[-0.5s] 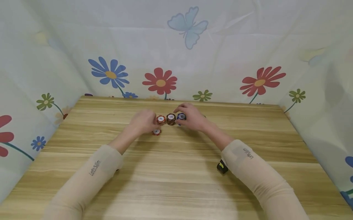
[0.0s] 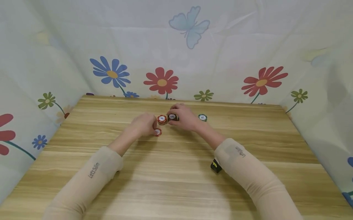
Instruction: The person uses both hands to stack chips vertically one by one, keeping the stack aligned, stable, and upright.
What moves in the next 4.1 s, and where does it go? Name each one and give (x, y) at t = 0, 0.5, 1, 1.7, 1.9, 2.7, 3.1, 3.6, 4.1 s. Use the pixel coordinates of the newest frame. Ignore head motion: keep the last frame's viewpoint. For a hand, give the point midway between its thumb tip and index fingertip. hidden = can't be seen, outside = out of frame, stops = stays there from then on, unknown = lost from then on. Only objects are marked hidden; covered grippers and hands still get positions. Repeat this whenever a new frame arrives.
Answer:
red poker chip: (158, 132) (158, 132) (157, 132) (154, 123) (155, 120) (159, 118) (159, 118) stops
left hand: (159, 132) (159, 134) (158, 133) (157, 125) (157, 122) (162, 118) (160, 119) (162, 120) (163, 120)

